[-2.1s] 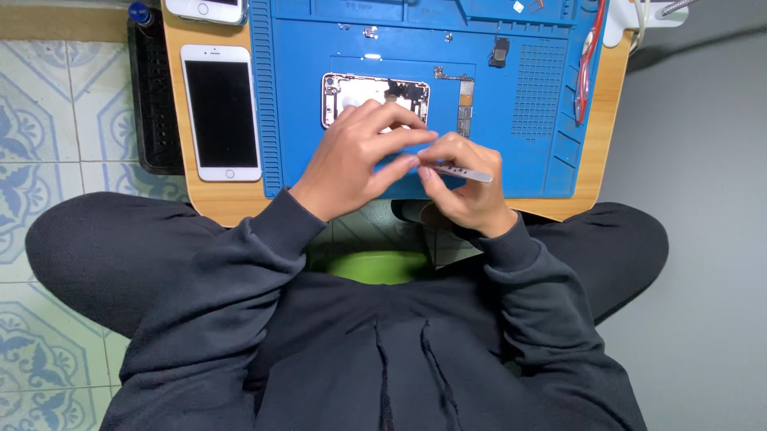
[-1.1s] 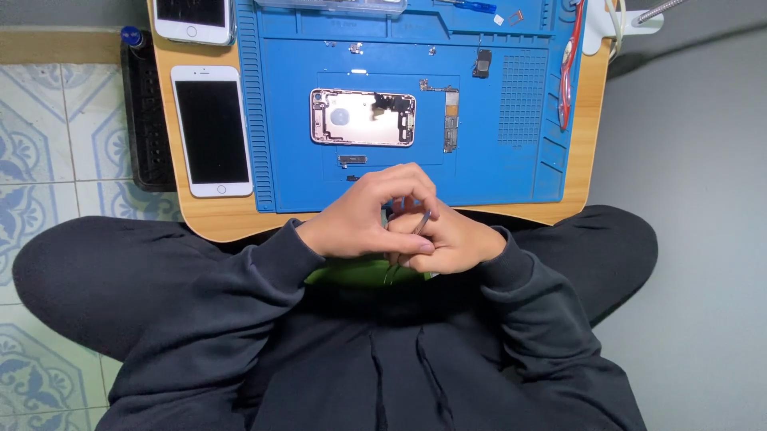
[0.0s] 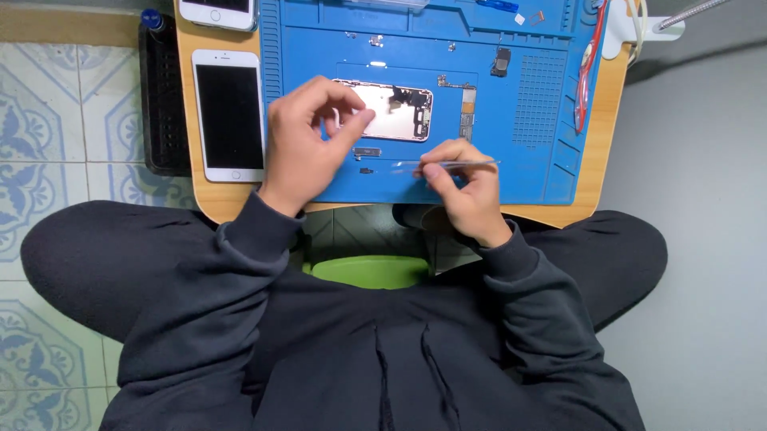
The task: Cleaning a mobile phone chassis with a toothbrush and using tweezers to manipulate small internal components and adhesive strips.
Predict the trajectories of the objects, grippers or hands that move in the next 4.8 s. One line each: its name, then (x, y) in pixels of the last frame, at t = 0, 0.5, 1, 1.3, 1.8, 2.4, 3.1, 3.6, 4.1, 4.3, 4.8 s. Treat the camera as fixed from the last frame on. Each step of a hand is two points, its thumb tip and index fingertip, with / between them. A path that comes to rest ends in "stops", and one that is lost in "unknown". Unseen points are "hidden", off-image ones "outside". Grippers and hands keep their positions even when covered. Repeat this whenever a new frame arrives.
curved metal tweezers: (446, 164) (429, 161) (442, 157) (468, 151) (483, 149) (508, 128) (467, 102) (450, 101) (443, 103) (443, 103) (494, 120)
small dark rectangular phone component (vibration motor): (369, 152) (375, 155) (376, 155) (377, 156) (378, 157) (417, 121) (423, 117) (419, 123) stops
left hand: (367, 115)/(359, 113) (368, 147)/(363, 147) (372, 150)/(367, 149) (370, 151)/(369, 149) (373, 155)/(370, 153) (416, 136)/(426, 106) (414, 131)/(420, 106) (399, 135)/(396, 139) (398, 135)/(397, 138) (398, 135)/(396, 138) (404, 133)/(407, 128)
right hand: (426, 169)/(425, 163) (412, 157)/(410, 152) (423, 150)/(420, 148) (447, 142)/(443, 140) (468, 139)/(460, 138) (488, 123)/(492, 115) (433, 116)/(448, 94) (422, 116)/(431, 98) (420, 115)/(426, 103) (420, 116)/(426, 103) (472, 102)/(474, 79)

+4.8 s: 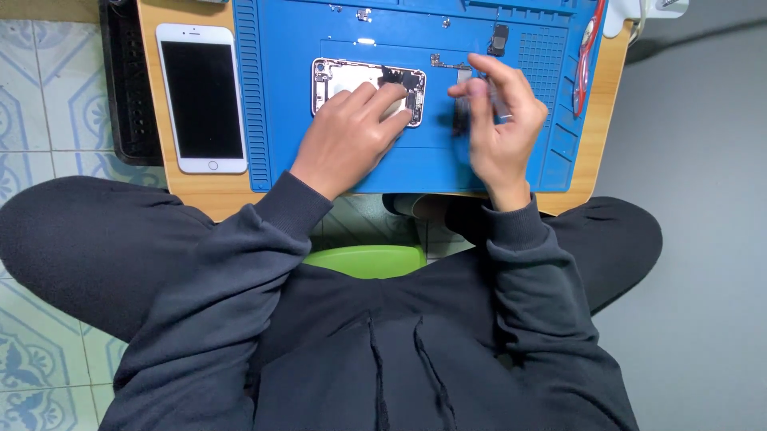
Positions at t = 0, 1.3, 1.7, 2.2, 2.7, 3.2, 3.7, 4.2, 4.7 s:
curved metal tweezers: (491, 102) (457, 117) (457, 117) (456, 114) (455, 114) (454, 114) (449, 115) stops
right hand: (470, 82)/(471, 58) (439, 117)/(437, 114) (437, 116)/(437, 115) (436, 113)/(435, 114) (437, 114)/(437, 116) (437, 113)/(435, 113) (433, 115)/(432, 115) stops

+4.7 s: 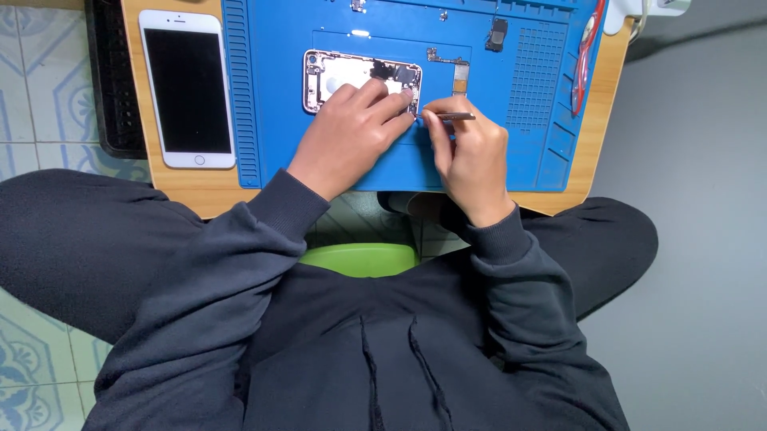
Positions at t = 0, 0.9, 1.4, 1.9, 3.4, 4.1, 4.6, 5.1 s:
curved metal tweezers: (445, 116) (445, 118) (446, 118) (443, 119) (440, 118) (495, 111) (493, 106) (488, 108)
right hand: (429, 116)/(428, 113) (429, 118)/(429, 115) (430, 117)/(430, 116) (429, 118)/(428, 117) (425, 119)/(428, 118) (469, 105)/(469, 103) (478, 100)/(469, 80) (471, 100)/(461, 86)

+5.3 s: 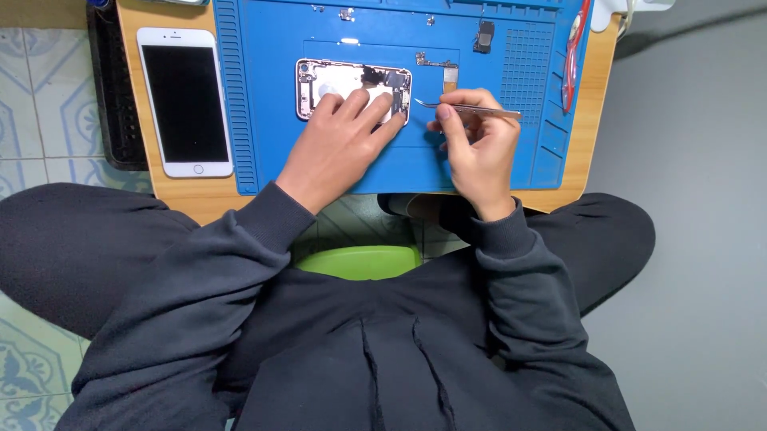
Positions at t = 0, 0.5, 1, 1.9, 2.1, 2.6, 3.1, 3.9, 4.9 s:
curved metal tweezers: (469, 109) (447, 119) (438, 123) (438, 126) (437, 127) (439, 132) (463, 135) (367, 164) (458, 145)
left hand: (383, 124)/(398, 116) (379, 124)/(396, 115) (375, 131)/(392, 115) (381, 132)/(390, 116) (377, 127)/(389, 114) (378, 124)/(389, 111) (367, 118)/(376, 111) (370, 119)/(385, 112) (374, 113)/(389, 102)
right hand: (441, 106)/(439, 99) (424, 116)/(422, 115) (420, 122)/(416, 122) (418, 125)/(414, 123) (417, 128)/(413, 126) (418, 135)/(416, 129) (431, 135)/(434, 127) (343, 166)/(341, 161) (425, 146)/(427, 141)

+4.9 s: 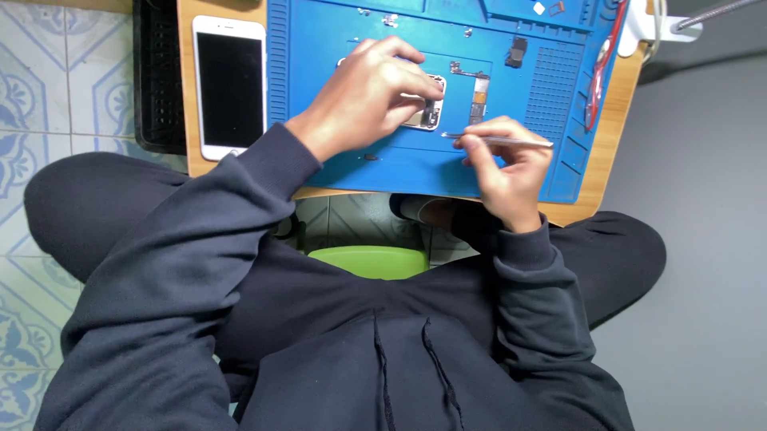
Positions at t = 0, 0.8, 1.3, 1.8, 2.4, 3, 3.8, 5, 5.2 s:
curved metal tweezers: (497, 140) (507, 127) (506, 161) (504, 160) (499, 162) (487, 126) (470, 125) stops
left hand: (416, 103)/(433, 94) (444, 127)/(445, 129) (444, 117)/(448, 121) (443, 117)/(447, 120) (442, 119)/(446, 119) (416, 122)/(430, 102) (411, 122)/(426, 112) (424, 105)/(423, 106) (422, 106)/(425, 109)
right hand: (464, 139)/(467, 134) (480, 126)/(476, 128) (467, 140)/(476, 141) (469, 138)/(473, 141) (464, 141)/(468, 141) (463, 125)/(462, 120) (448, 128)/(450, 124) stops

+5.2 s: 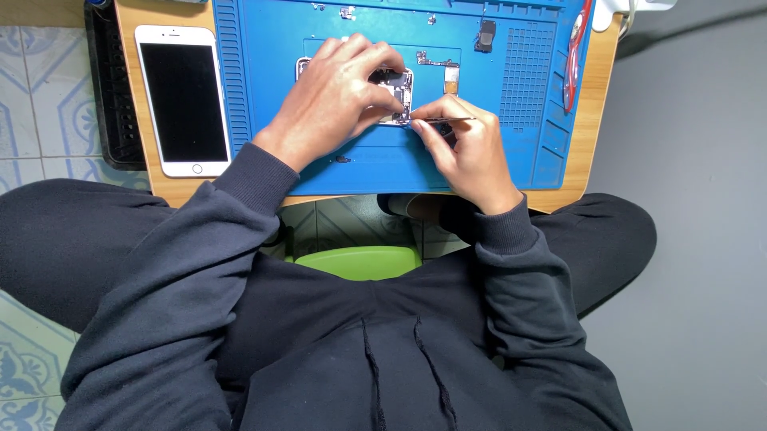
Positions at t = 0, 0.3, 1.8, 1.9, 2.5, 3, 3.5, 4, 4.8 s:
curved metal tweezers: (440, 119) (440, 119) (443, 122) (445, 120) (435, 132) (433, 132) (472, 119) (557, 64) (533, 88)
right hand: (417, 124)/(416, 120) (418, 126)/(417, 120) (419, 125)/(421, 120) (420, 124)/(423, 121) (413, 133)/(411, 129) (414, 134)/(410, 129) (442, 117)/(444, 108) (529, 88)/(564, 43) (534, 96)/(536, 91)

